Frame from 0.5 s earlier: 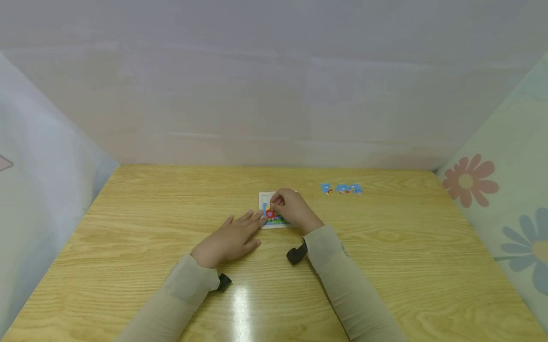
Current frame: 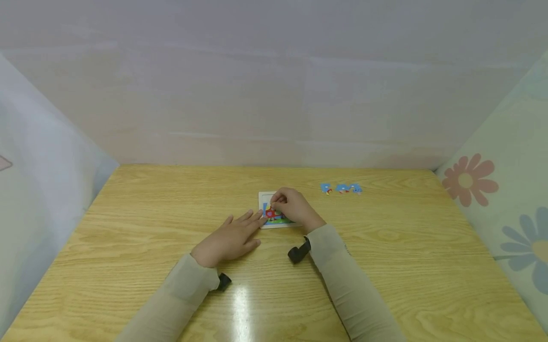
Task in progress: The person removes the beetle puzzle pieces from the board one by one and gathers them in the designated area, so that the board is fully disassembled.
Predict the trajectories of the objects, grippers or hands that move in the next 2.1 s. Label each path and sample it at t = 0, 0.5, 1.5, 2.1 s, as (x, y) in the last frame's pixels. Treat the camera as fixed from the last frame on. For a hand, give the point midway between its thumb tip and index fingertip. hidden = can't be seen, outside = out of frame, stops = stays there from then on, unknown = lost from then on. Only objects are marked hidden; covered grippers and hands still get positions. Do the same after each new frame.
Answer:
blue, yellow and red puzzle piece: (268, 207) (269, 204) (306, 200) hidden
right hand: (264, 204) (265, 200) (300, 194) unknown

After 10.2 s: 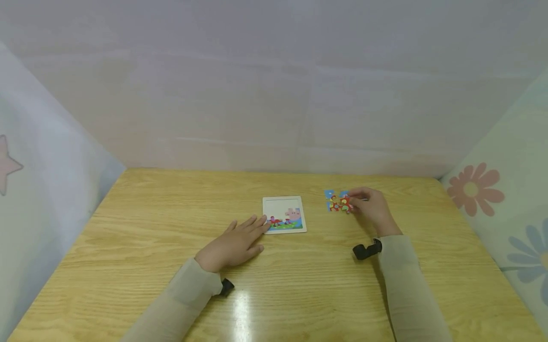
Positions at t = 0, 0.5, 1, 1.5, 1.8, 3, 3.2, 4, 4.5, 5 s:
right hand: (342, 198) (344, 200) (344, 203) (343, 201) (334, 199) (288, 211) stops

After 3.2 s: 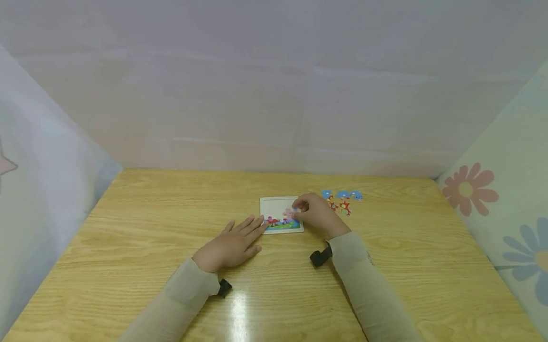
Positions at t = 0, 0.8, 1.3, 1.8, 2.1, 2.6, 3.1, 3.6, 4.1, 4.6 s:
pink puzzle piece: (290, 213) (291, 212) (291, 211) (291, 212) (291, 211) (290, 212) (293, 211) (295, 209) (315, 206) (343, 202)
right hand: (285, 213) (285, 212) (284, 212) (286, 212) (285, 212) (286, 209) (288, 206) (293, 202) (313, 200) (339, 196)

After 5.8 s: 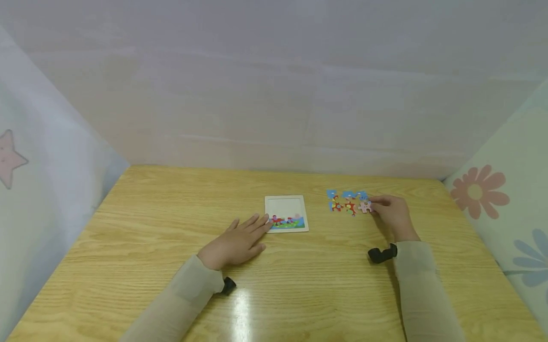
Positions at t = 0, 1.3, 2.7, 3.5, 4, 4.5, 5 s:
magenta, green and blue corner puzzle piece: (275, 222) (275, 222) (275, 222) (274, 222) (274, 221) (275, 219) (282, 211)
right hand: (364, 202) (325, 202) (272, 214) (269, 221) (270, 220) (270, 213) (278, 206)

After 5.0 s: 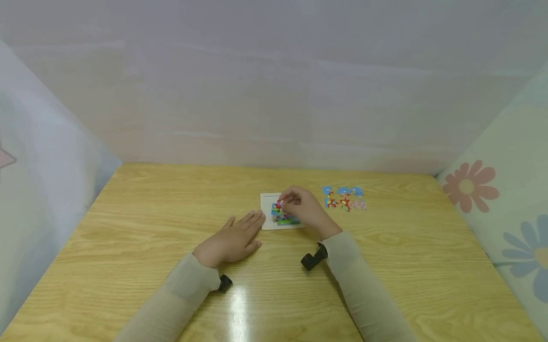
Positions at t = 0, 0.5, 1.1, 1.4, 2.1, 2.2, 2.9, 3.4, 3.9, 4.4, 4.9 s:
magenta, green and blue corner puzzle piece: (277, 208) (315, 205) (334, 212) (335, 216) stops
right hand: (274, 203) (309, 199) (330, 206) (330, 211) (328, 212) (328, 212) (318, 209) (291, 211) (276, 217) stops

